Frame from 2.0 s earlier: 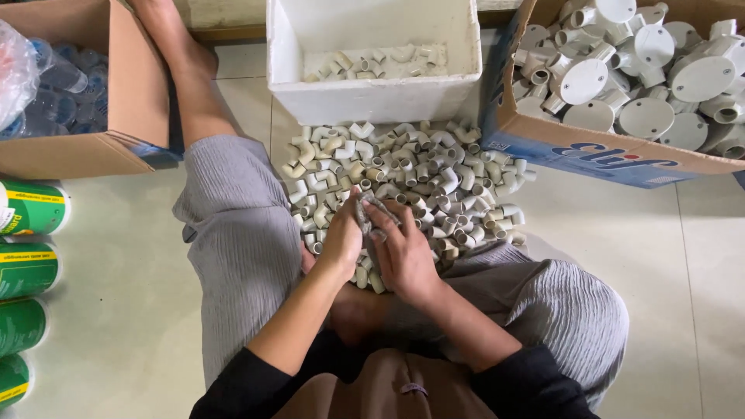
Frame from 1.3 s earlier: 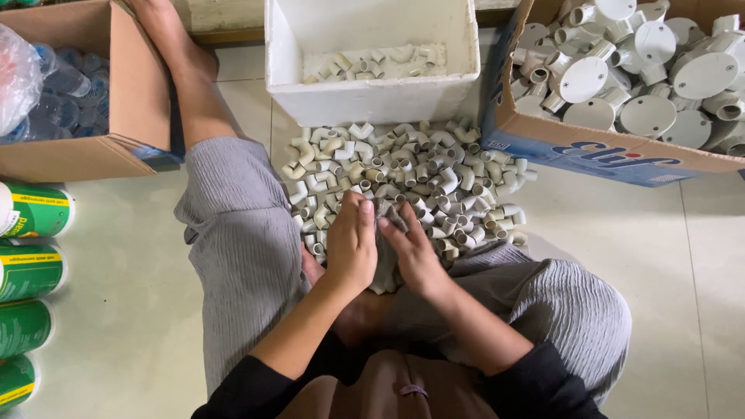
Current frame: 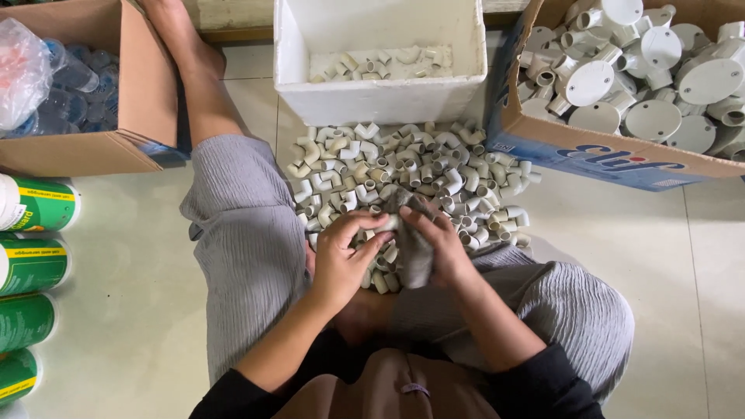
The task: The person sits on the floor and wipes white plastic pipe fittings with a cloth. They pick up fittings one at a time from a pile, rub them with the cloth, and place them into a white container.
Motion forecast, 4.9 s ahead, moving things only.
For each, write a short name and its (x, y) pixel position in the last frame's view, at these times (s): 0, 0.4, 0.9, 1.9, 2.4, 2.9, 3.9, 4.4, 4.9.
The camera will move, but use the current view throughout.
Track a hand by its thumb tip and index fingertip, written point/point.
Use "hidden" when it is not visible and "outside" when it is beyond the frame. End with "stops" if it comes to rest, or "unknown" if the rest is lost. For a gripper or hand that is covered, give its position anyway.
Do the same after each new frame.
gray cloth: (413, 239) (400, 239) (405, 231) (401, 232) (400, 238) (399, 236) (412, 236) (429, 205) (382, 257)
white plastic elbow fitting: (388, 222) (383, 228) (387, 206) (375, 228) (378, 228) (377, 220) (367, 204) (356, 55) (356, 55)
left hand: (394, 233)/(388, 220) (389, 237)/(381, 224) (388, 219)/(380, 216) (362, 216)/(374, 219) (361, 216)/(385, 241) (382, 228)/(377, 218) (369, 206)/(371, 198) (395, 176)/(387, 161) (352, 259)/(352, 263)
right hand: (396, 209)/(398, 214) (382, 221)/(389, 210) (399, 206)/(400, 200) (381, 239)/(385, 218) (382, 230)/(392, 227) (387, 216)/(391, 224) (416, 212)/(406, 221) (442, 183)/(423, 185) (415, 220)/(406, 212)

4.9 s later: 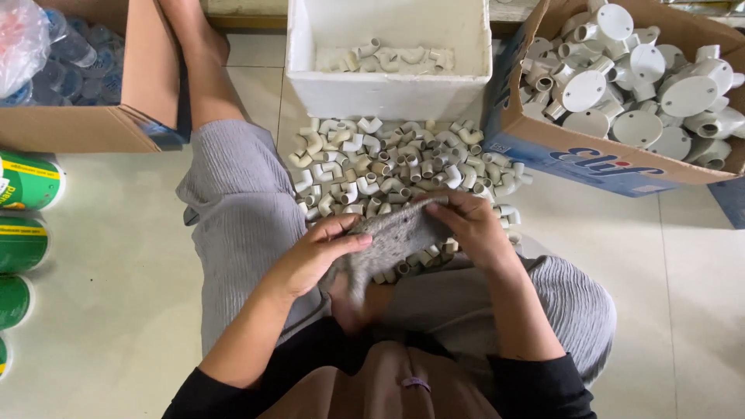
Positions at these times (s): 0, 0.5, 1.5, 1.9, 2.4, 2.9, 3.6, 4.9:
gray cloth: (390, 239) (374, 273) (370, 262) (404, 258) (408, 235) (364, 248) (371, 261) (388, 257)
white plastic elbow fitting: hidden hidden hidden hidden (376, 229) (350, 263) (356, 236) (369, 249)
left hand: (362, 239)/(362, 242) (372, 287)/(375, 254) (361, 266)/(356, 243) (358, 207)/(343, 204) (372, 234)/(375, 234) (367, 271)/(357, 267) (362, 243)/(360, 243) (365, 266)/(362, 260)
right hand: (423, 204)/(414, 197) (367, 280)/(375, 245) (373, 264)/(376, 261) (413, 233)/(394, 244) (406, 241)/(411, 217) (358, 268)/(343, 252) (364, 276)/(367, 264) (399, 270)/(393, 228)

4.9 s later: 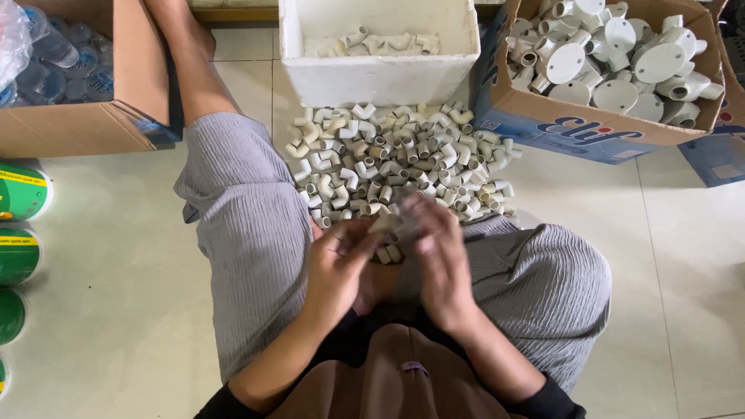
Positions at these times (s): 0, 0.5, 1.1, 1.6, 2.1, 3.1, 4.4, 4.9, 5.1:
gray cloth: (409, 223) (399, 235) (409, 263) (389, 245) (411, 237) (403, 247) (440, 217) (427, 213) (412, 209)
white plastic elbow fitting: (383, 223) (386, 234) (383, 231) (376, 220) (388, 244) (396, 249) hidden hidden hidden
white plastic elbow fitting: hidden hidden hidden hidden hidden hidden (349, 183) (375, 191) (397, 213)
left hand: (381, 240)/(377, 235) (388, 240)/(380, 225) (376, 239)/(375, 217) (372, 230)/(378, 222) (380, 233)/(385, 229) (386, 235)/(400, 264) (348, 182)/(343, 181) (382, 203)/(378, 189) (403, 223)/(401, 211)
right hand: (421, 233)/(410, 197) (407, 233)/(395, 213) (407, 220)/(384, 223) (378, 247)/(376, 233) (401, 242)/(396, 215) (410, 213)/(391, 236) (459, 188)/(429, 194) (453, 201)/(449, 182) (416, 206)/(410, 189)

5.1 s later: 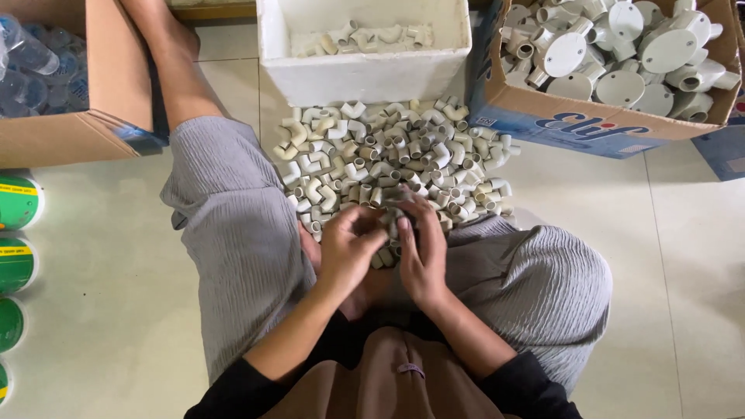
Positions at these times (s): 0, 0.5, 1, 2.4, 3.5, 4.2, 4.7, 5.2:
gray cloth: (397, 218) (387, 222) (393, 228) (394, 251) (405, 252) (421, 232) (408, 228) (389, 238)
white plastic elbow fitting: (384, 221) (381, 226) (378, 231) (381, 233) (385, 226) (393, 234) (368, 234) hidden
left hand: (390, 231)/(388, 218) (371, 225)/(369, 211) (391, 242)/(379, 222) (382, 242)/(381, 219) (376, 230)/(381, 218) (379, 233)/(385, 229) (378, 235)/(377, 245) (382, 247)/(390, 249)
right hand: (401, 215)/(395, 197) (380, 238)/(371, 205) (400, 231)/(384, 206) (406, 222)/(390, 238) (396, 233)/(402, 235) (401, 231)/(413, 198) (421, 225)/(404, 196) (381, 237)/(382, 222)

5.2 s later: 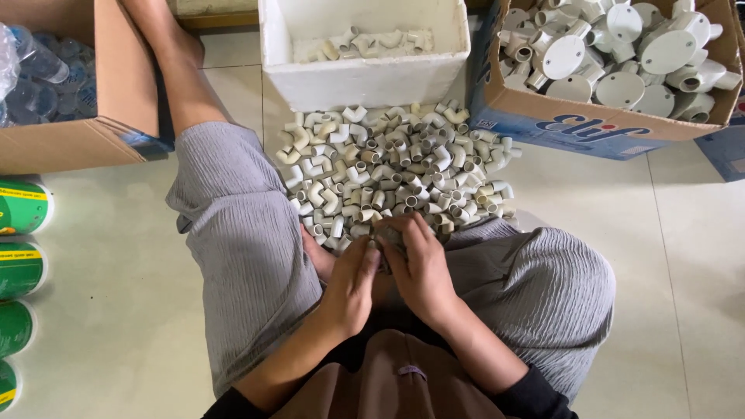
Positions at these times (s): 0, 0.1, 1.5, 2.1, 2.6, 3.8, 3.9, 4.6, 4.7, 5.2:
gray cloth: (389, 239) (382, 245) (394, 237) (425, 219) (432, 202) (374, 233) (376, 233) (378, 238) (382, 232) (392, 232)
white plastic elbow fitting: hidden hidden (380, 250) (364, 100) hidden hidden hidden hidden hidden hidden
left hand: (382, 248)/(390, 250) (378, 246)/(390, 249) (386, 264)/(373, 253) (369, 103)/(362, 94) (355, 175)/(355, 174) (357, 224)/(369, 244) (357, 222)/(367, 249) (354, 217)/(373, 248) (362, 214)/(374, 244) (368, 216)/(383, 236)
right hand: (381, 237)/(382, 223) (376, 244)/(373, 226) (384, 233)/(379, 213) (417, 211)/(419, 202) (417, 202)/(422, 186) (373, 245)/(362, 226) (377, 245)/(367, 221) (368, 236)/(368, 223) (381, 227)/(370, 221) (377, 233)/(384, 213)

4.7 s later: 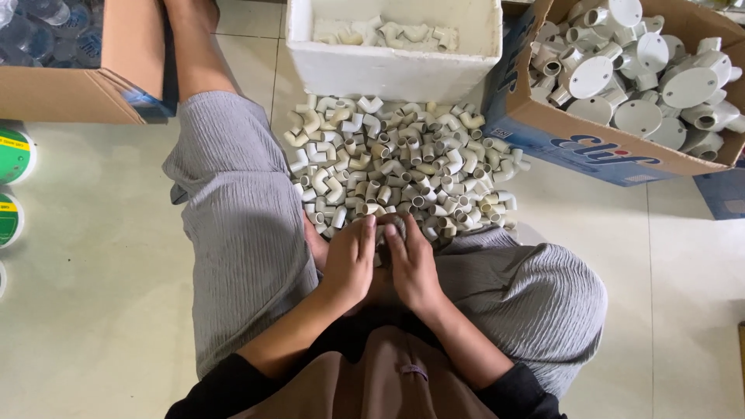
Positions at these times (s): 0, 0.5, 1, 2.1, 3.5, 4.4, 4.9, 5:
gray cloth: (390, 230) (401, 231) (417, 219) (391, 218) (399, 240) (414, 234) (434, 223) (409, 227)
white plastic elbow fitting: hidden hidden (407, 240) hidden (379, 245) hidden hidden hidden
left hand: (375, 210)/(382, 242) (381, 212)/(390, 234) (420, 252)/(403, 232) (376, 226)/(391, 219) (356, 246)/(379, 259) (336, 190)/(335, 193) (384, 215)/(378, 208) (395, 222)/(394, 217)
right hand: (390, 225)/(379, 218) (386, 230)/(395, 211) (403, 216)/(406, 206) (385, 238)/(374, 202) (393, 210)/(389, 209) (424, 215)/(406, 213) (464, 208)/(440, 187) (445, 219)/(431, 188)

